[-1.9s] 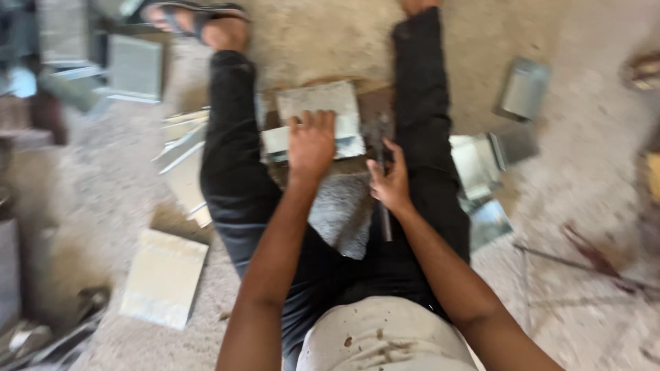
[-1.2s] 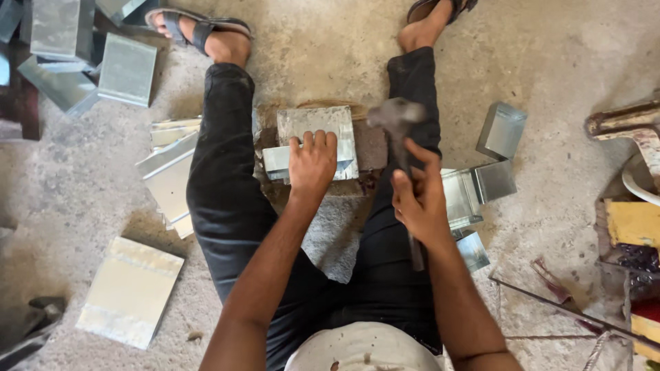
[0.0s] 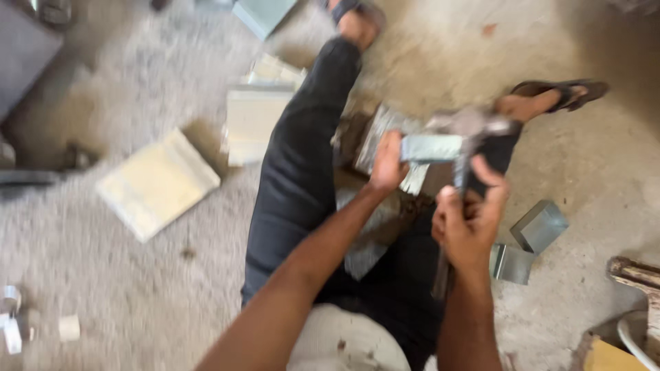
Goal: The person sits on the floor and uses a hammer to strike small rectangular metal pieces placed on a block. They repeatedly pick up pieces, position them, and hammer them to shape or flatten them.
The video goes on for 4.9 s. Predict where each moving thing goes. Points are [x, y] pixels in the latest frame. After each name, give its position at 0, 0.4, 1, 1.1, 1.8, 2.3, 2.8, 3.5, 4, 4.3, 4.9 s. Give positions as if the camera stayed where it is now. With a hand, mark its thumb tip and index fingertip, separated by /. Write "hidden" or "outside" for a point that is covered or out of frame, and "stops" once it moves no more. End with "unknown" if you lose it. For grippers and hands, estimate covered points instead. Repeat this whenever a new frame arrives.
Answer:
ball-peen hammer: [461, 175] [437, 173] [461, 218] [462, 207] [424, 210] [456, 189] [469, 223] [410, 223] [403, 227] [413, 197] [406, 194]
folded sheet-metal box piece: [430, 150] [431, 151] [410, 183] [407, 176] [424, 171] [399, 177] [388, 177] [389, 131] [407, 146] [407, 144] [404, 141]
left hand: [402, 162]/[402, 138] [403, 158]/[407, 138] [396, 165]/[394, 135] [380, 174]/[396, 145] [390, 168]/[401, 146] [388, 162]/[384, 134] [379, 155]/[389, 136] [371, 127]/[361, 98] [370, 144]/[379, 122] stops
right hand: [448, 194]/[475, 167] [428, 186]/[451, 157] [449, 216]/[471, 191] [450, 218]/[477, 192] [417, 231]/[438, 203] [443, 203]/[468, 175] [458, 226]/[481, 209] [400, 226]/[416, 209] [395, 226]/[413, 209] [403, 203]/[423, 187] [402, 196]/[418, 177]

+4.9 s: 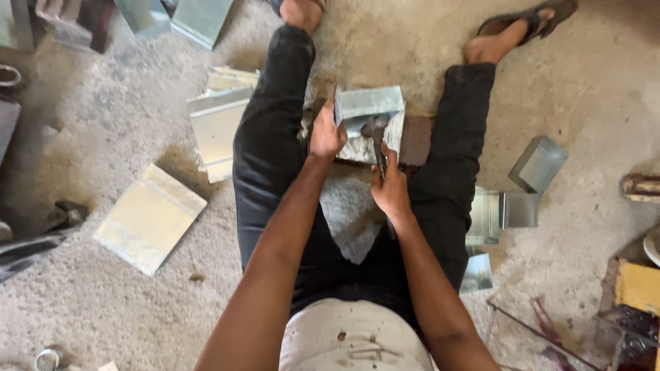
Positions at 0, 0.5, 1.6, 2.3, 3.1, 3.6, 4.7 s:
ball-peen hammer: [381, 160] [372, 155] [406, 166] [410, 182] [404, 190] [448, 191] [449, 163]
folded sheet-metal box piece: [369, 107] [370, 106] [352, 104] [360, 111] [357, 118] [386, 112] [338, 122]
left hand: [338, 121]/[334, 100] [338, 120]/[333, 97] [334, 112]/[322, 88] [356, 147]/[354, 133] [363, 97]/[354, 112] [350, 110]/[353, 125] [371, 136]/[360, 132]
right hand: [378, 163]/[387, 140] [370, 167]/[374, 145] [398, 174]/[408, 149] [400, 186]/[415, 166] [395, 199]/[409, 175] [425, 211]/[446, 202] [436, 183]/[459, 158]

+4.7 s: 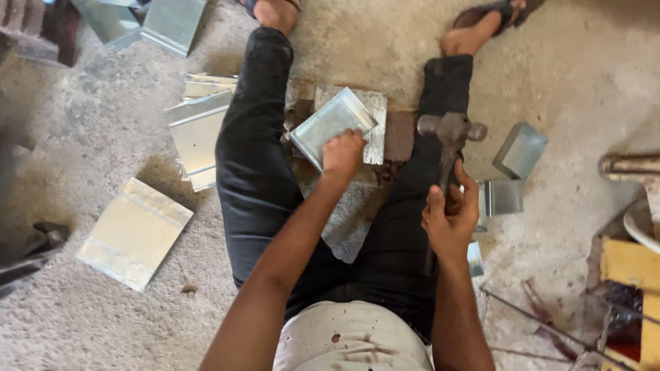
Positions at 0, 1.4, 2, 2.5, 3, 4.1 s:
ball-peen hammer: [444, 170] [405, 173] [394, 178] [392, 169] [383, 161] [399, 161]
folded sheet-metal box piece: [332, 129] [344, 138] [361, 103] [397, 102] [399, 94] [403, 102]
left hand: [365, 142]/[355, 139] [320, 118]/[315, 92] [348, 94]/[373, 66] [417, 99]/[407, 99] [419, 97]/[412, 95] [401, 116]/[414, 104]
right hand: [433, 190]/[455, 165] [391, 175]/[404, 155] [378, 181]/[390, 159] [376, 175]/[384, 154] [369, 162]/[373, 141] [389, 161]/[396, 144]

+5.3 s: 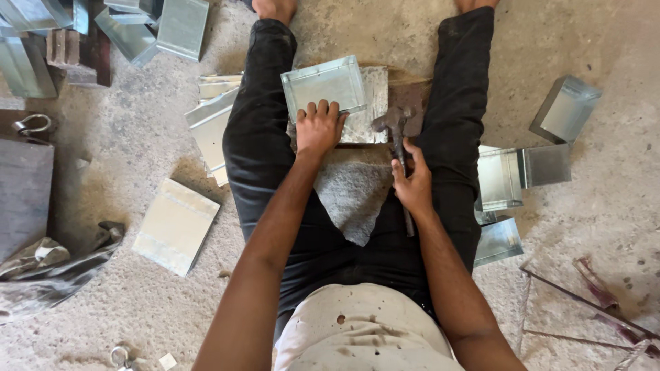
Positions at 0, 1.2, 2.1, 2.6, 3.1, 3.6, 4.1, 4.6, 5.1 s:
ball-peen hammer: [399, 155] [401, 156] [411, 150] [411, 150] [411, 150] [411, 150] [410, 151] [406, 124] [428, 152]
folded sheet-metal box piece: [324, 89] [345, 118] hidden hidden hidden hidden hidden hidden hidden
folded sheet-metal box piece: [499, 179] [499, 179] [499, 179] [494, 175] [511, 143] [364, 102] [357, 80] [354, 121] [345, 114]
left hand: [345, 116]/[332, 114] [318, 126]/[307, 104] [321, 160]/[324, 149] [336, 157]/[341, 154] [327, 159]/[333, 155] [329, 133]/[329, 122] [338, 58]/[347, 32] [343, 105]/[366, 83] [364, 99]/[364, 92]
right hand: [393, 162]/[403, 142] [391, 166]/[403, 139] [512, 168]/[526, 164] [489, 155]/[500, 150] [517, 136]/[521, 135] [394, 135]/[394, 118] [405, 155]/[406, 139] [399, 144]/[409, 113] [417, 165]/[434, 136]

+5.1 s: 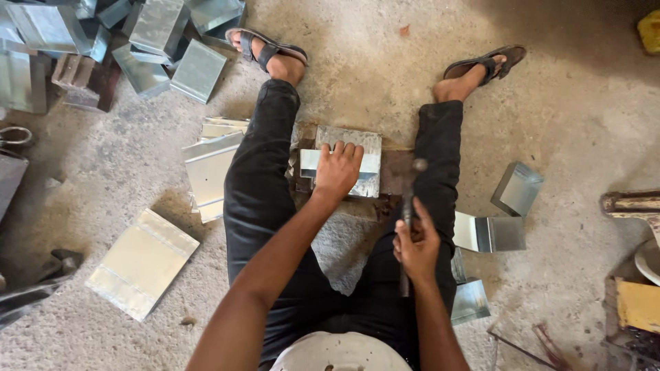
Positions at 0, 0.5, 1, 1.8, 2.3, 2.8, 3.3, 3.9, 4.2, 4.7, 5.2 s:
ball-peen hammer: [408, 211] [411, 196] [408, 179] [393, 171] [407, 180] [407, 185] [400, 187] [385, 208] [388, 207] [402, 198] [437, 201]
folded sheet-metal box piece: [338, 168] [341, 165] [359, 151] [358, 153] [344, 159] [341, 158] [343, 157] [344, 165] [332, 154] [344, 145] [335, 170]
left hand: [355, 158]/[356, 152] [353, 154]/[355, 149] [340, 163]/[333, 142] [339, 165]/[326, 139] [322, 167]/[325, 149] [319, 164]/[313, 143] [320, 165]/[318, 149] [320, 156]/[319, 134] [360, 162]/[351, 140] [356, 178]/[357, 166] [364, 150]/[352, 165]
right hand: [398, 221]/[414, 198] [401, 203]/[412, 182] [399, 218]/[416, 183] [391, 182]/[399, 158] [403, 197]/[409, 172] [406, 198]/[411, 174] [398, 204]/[403, 181] [379, 216]/[388, 203] [381, 213]/[390, 201] [397, 209]/[408, 193] [427, 235]/[443, 215]

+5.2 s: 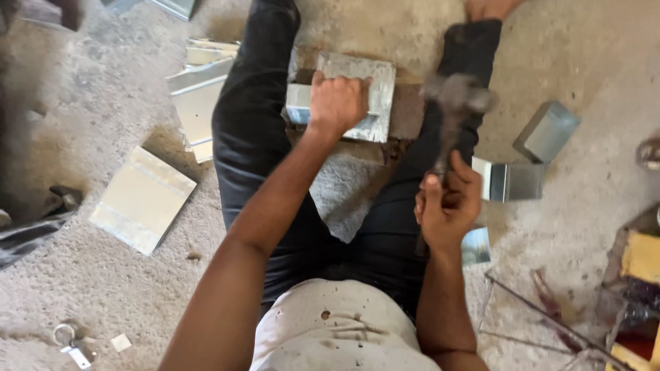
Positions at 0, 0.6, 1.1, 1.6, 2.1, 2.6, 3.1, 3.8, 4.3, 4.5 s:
ball-peen hammer: [445, 144] [424, 165] [395, 146] [397, 153] [389, 151] [389, 144] [407, 132] [466, 132] [404, 138] [403, 138]
folded sheet-metal box piece: [332, 106] [327, 105] [369, 81] [321, 87] [328, 89] [329, 124] [331, 122] [329, 117] [326, 113] [325, 112]
left hand: [366, 83]/[351, 100] [369, 78]/[350, 95] [327, 82]/[334, 85] [340, 89]/[333, 84] [334, 111]/[360, 98] [342, 106]/[352, 98] [343, 102]/[359, 91] [350, 103]/[349, 99] [349, 101]/[348, 98] [346, 99]/[346, 95]
right hand: [431, 182]/[450, 160] [414, 196]/[429, 173] [384, 189]/[406, 170] [385, 171]/[402, 155] [379, 160]/[394, 141] [380, 148]/[396, 120] [400, 129]/[408, 103] [444, 162]/[473, 135] [398, 145]/[413, 121] [396, 148]/[408, 121]

